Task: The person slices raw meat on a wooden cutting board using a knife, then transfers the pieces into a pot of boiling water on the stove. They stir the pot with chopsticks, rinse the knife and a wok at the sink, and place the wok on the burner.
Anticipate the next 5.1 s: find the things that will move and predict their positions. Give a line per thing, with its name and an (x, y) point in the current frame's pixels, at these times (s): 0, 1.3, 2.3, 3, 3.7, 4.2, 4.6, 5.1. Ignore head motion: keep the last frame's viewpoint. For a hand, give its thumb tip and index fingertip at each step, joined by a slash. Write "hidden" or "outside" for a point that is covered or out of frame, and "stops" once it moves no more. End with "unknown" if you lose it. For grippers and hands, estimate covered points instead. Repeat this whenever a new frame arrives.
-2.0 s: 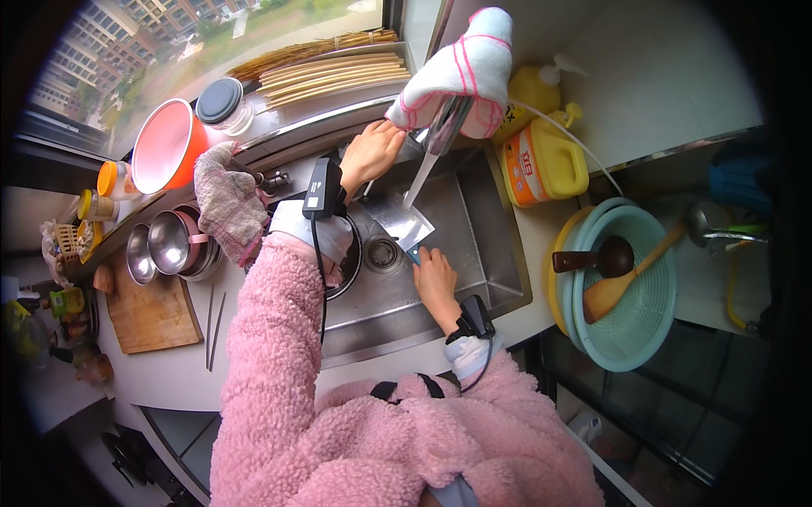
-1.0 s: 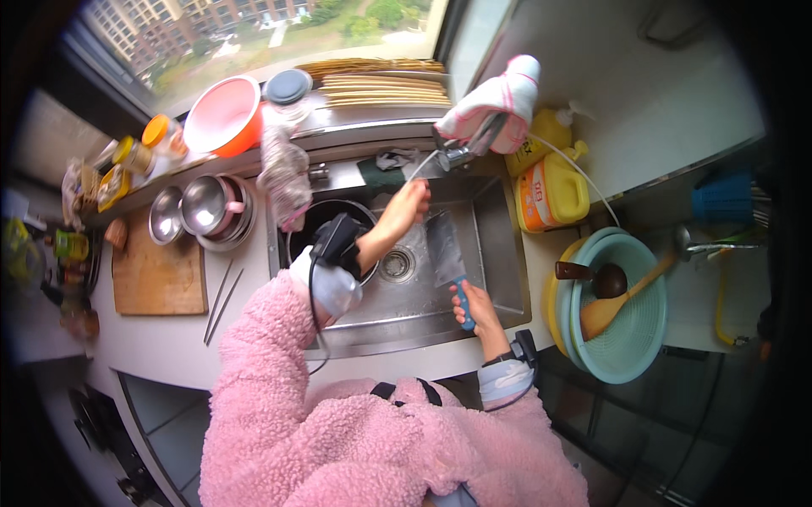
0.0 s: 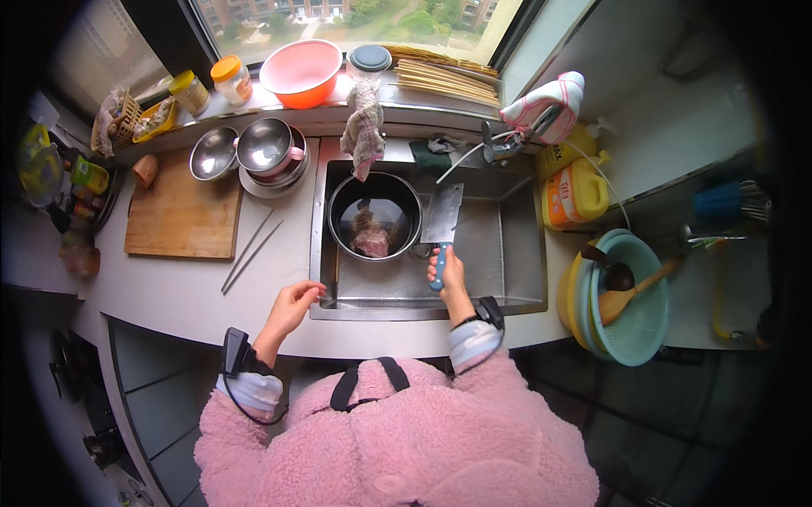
cleaver with blue handle: (441, 226) (187, 211) (160, 203) stops
black wok: hidden (72, 360) (72, 360) (69, 357) (68, 378) (72, 384) (107, 376) (288, 293)
large green-tinted glass lid with black handle: hidden (54, 376) (59, 371) (86, 476) outside (110, 491) (110, 491) hidden
left hand: (317, 289)/(324, 289) (154, 388)/(156, 384) (63, 364)/(60, 363) (132, 501)/(125, 502) outside outside (84, 398)/(82, 392) (173, 254)/(178, 246)
right hand: (449, 244)/(436, 251) (218, 226)/(220, 213) (118, 306)/(117, 307) (94, 373)/(95, 369) (100, 402)/(99, 399) (119, 427)/(117, 423) (186, 453)/(186, 449) (302, 392)/(308, 390)

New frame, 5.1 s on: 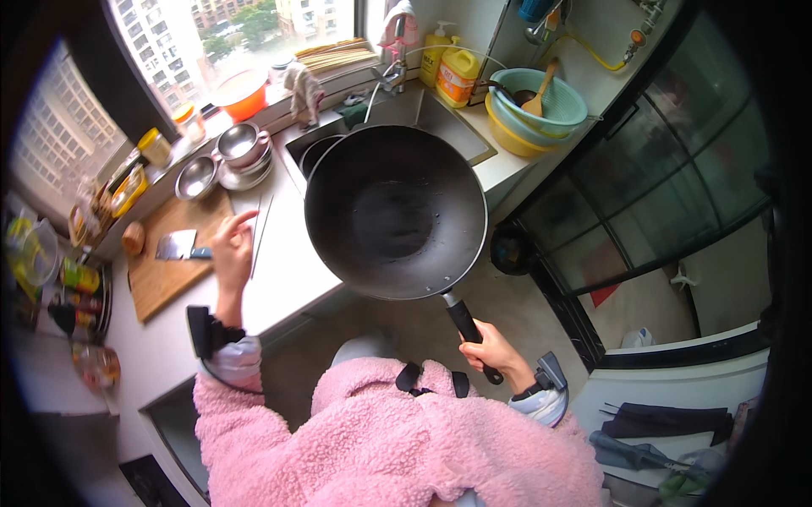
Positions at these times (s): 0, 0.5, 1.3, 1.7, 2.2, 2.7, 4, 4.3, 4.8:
black wok: (396, 212) (421, 141) (407, 147) (404, 148) (400, 155) (406, 148) (411, 161) (391, 150) (416, 153)
chrome faucet lever: (378, 75) (378, 75) (370, 98) (376, 99) (374, 104) (370, 108) (374, 102) stops
left hand: (251, 226)/(257, 211) (378, 96)/(381, 86) (364, 106)/(365, 96) (368, 109)/(376, 98) (364, 118)/(369, 106) (365, 111)/(366, 112) (370, 116)/(372, 109) (339, 134)/(344, 132) (308, 195)/(315, 193)
right hand: (463, 349)/(468, 340) (486, 227)/(484, 220) (473, 195)/(464, 192) (469, 197)/(459, 195) (457, 210)/(449, 206) (468, 198)/(468, 196) (482, 215)/(477, 211) (459, 213)/(455, 208) (483, 222)/(482, 216)

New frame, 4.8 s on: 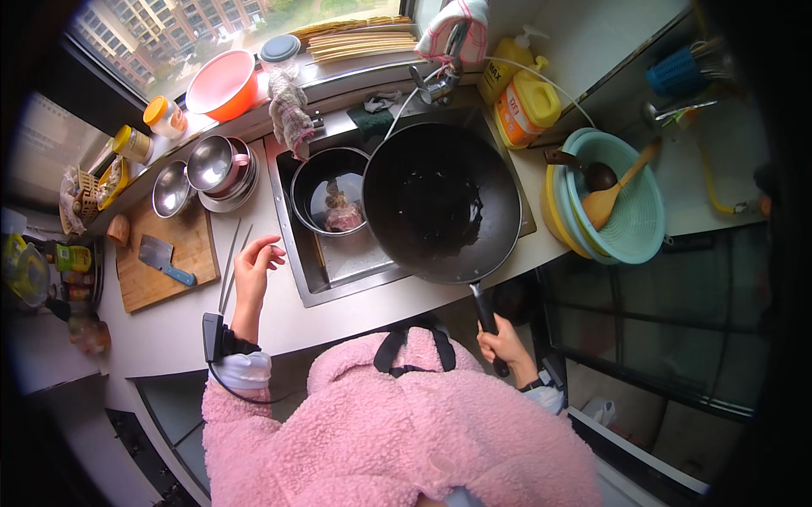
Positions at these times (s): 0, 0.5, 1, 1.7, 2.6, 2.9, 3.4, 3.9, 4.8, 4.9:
black wok: (441, 203) (446, 172) (462, 175) (460, 183) (457, 178) (478, 175) (380, 284) (82, 380) (109, 430) (108, 430)
left hand: (267, 246)/(279, 239) (282, 250)/(293, 245) (350, 260)/(357, 259) (342, 275)/(346, 272) (315, 331)/(320, 326) (299, 366)/(302, 358) (236, 442)/(237, 436) (212, 486)/(212, 482) (173, 485)/(180, 488) (171, 484)/(179, 488)
right hand: (478, 336)/(481, 329) (481, 302)/(483, 292) (497, 300)/(507, 292) (500, 313)/(511, 306) (527, 288)/(536, 283) (527, 281)/(537, 272) (532, 320)/(538, 323) (181, 423)/(181, 421) (126, 435)/(128, 432) (126, 436)/(128, 433)

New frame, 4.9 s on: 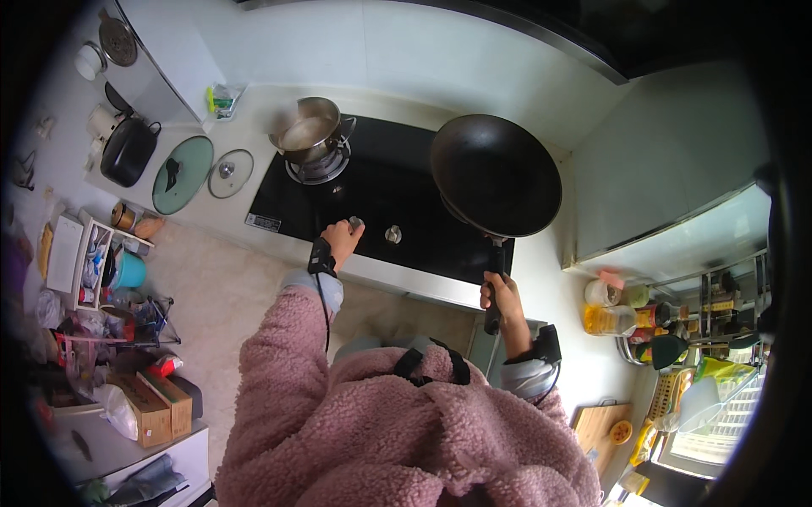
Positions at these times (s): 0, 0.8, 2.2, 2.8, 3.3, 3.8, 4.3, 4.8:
left hand: (361, 227)/(349, 231) (361, 223)/(350, 225) (393, 233)/(379, 236) (396, 230)/(388, 246) (394, 226)/(397, 242) (397, 226)/(398, 249) (398, 223)/(400, 246) (400, 221)/(404, 244)
right hand: (485, 273)/(487, 278) (487, 268)/(483, 276) (491, 260)/(474, 268) (514, 310)/(506, 311) (487, 331)/(490, 327) (478, 337)/(479, 334) (474, 321)/(476, 322) (477, 309)/(475, 307)

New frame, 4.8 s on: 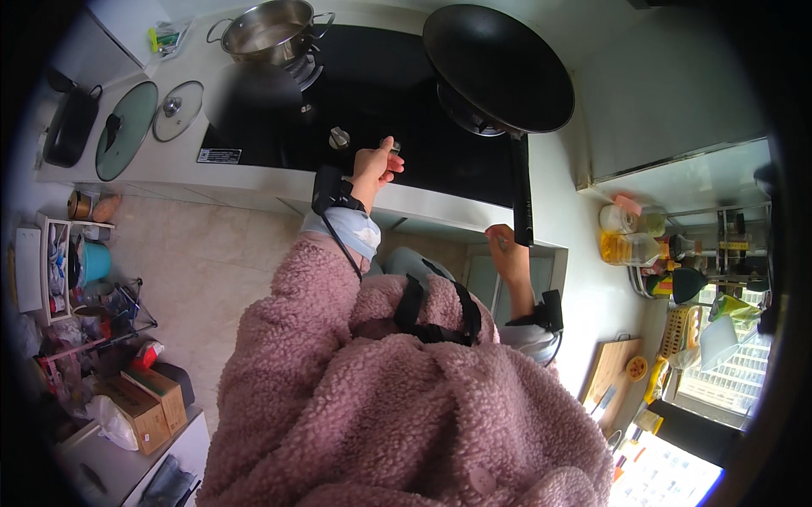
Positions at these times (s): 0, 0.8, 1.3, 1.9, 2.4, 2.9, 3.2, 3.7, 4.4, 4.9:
left hand: (391, 135)/(398, 162) (394, 136)/(401, 158) (396, 134)/(411, 154) (398, 132)/(412, 150) (398, 134)/(406, 159) (238, 237)/(247, 232) (169, 324)/(176, 319) (203, 347)/(211, 344) (190, 301)/(195, 297) (336, 227)/(334, 206)
right hand: (492, 234)/(489, 232) (500, 234)/(499, 233) (502, 233)/(502, 234) (503, 236)/(501, 236) (497, 240)/(496, 240) (429, 274)/(428, 266) (414, 181)/(422, 172) (404, 159)/(408, 144) (382, 194)/(394, 172) (537, 422)/(534, 423)

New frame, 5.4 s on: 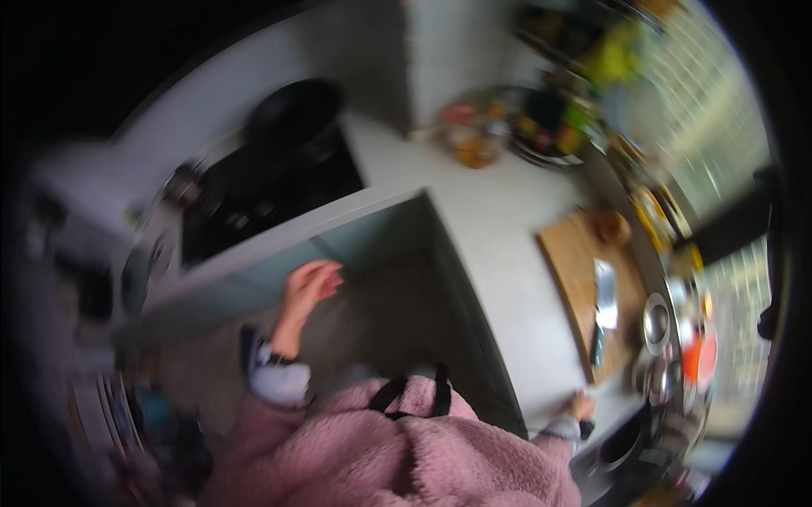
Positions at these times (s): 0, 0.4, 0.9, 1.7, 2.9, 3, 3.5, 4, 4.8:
pair of metal chopsticks: (472, 383) (305, 334) (162, 260) (172, 159) (171, 163) (167, 164) (170, 161) (177, 163) (179, 158)
left hand: (326, 266)/(335, 267) (287, 255)/(301, 259) (175, 263)/(186, 257) (159, 244)/(167, 242) (151, 242)/(158, 240) (151, 242)/(158, 240) (153, 241)/(161, 240) (153, 246)/(161, 245) (153, 249)/(161, 250)
right hand: (579, 387)/(577, 396) (601, 379)/(610, 378) (193, 265)/(199, 268) (185, 158)/(194, 160) (181, 158)/(190, 160) (178, 159)/(186, 160) (180, 156)/(187, 158) (185, 153)/(194, 159) (186, 154)/(194, 157)

